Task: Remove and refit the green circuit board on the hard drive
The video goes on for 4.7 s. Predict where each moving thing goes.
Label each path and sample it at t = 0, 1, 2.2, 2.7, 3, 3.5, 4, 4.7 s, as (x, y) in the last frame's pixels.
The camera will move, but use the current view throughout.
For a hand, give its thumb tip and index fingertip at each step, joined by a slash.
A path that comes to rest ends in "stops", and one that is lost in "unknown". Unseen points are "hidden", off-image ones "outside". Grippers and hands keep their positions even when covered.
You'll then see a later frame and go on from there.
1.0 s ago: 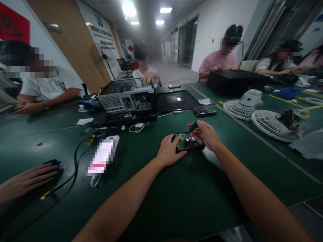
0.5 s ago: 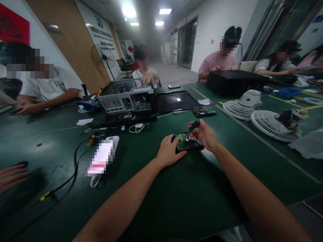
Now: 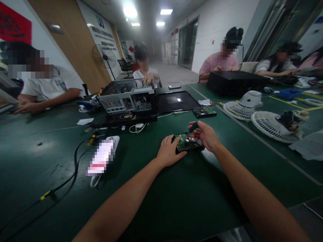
left hand: (185, 152)/(181, 137) (183, 146)/(180, 136) (178, 143)/(177, 135) stops

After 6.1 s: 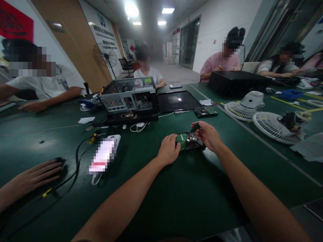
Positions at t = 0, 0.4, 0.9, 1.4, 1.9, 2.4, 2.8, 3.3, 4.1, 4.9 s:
left hand: (180, 143)/(179, 135) (180, 143)/(178, 135) (180, 143)/(179, 135) (180, 143)/(179, 135) (180, 143)/(179, 135) (180, 143)/(178, 135) (180, 143)/(179, 135) (180, 143)/(179, 135) (189, 154)/(183, 138) (187, 152)/(183, 137)

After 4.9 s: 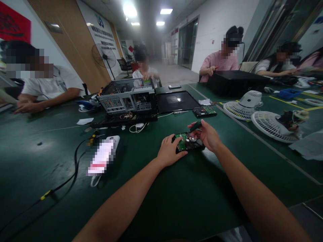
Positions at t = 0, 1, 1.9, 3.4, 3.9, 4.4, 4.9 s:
right hand: (202, 120)/(194, 124) (200, 120)/(193, 122) (200, 120)/(193, 124) (199, 121)/(193, 126) (199, 120)/(192, 125) (198, 123)/(193, 124) (195, 125)/(192, 127)

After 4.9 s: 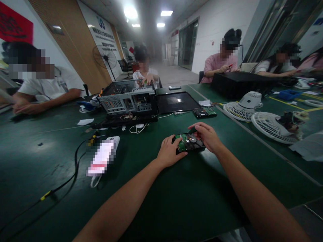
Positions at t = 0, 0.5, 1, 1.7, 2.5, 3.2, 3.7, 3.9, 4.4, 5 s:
right hand: (195, 126)/(192, 127) (198, 123)/(192, 127) (200, 121)/(193, 123) (198, 122)/(196, 126) (200, 121)/(195, 126) (200, 122)/(195, 121) (199, 123)/(196, 122) (198, 124)/(194, 122) (200, 122)/(194, 123) (198, 124)/(194, 125)

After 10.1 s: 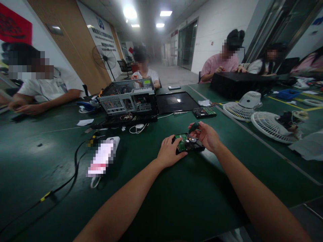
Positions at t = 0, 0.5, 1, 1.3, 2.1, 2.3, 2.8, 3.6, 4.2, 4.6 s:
right hand: (199, 122)/(192, 124) (198, 123)/(193, 125) (200, 122)/(194, 122) (199, 124)/(194, 126) (198, 125)/(192, 127) (197, 124)/(191, 127) (198, 123)/(193, 121) (196, 126)/(192, 128) (192, 129)/(192, 122) (190, 130)/(193, 125)

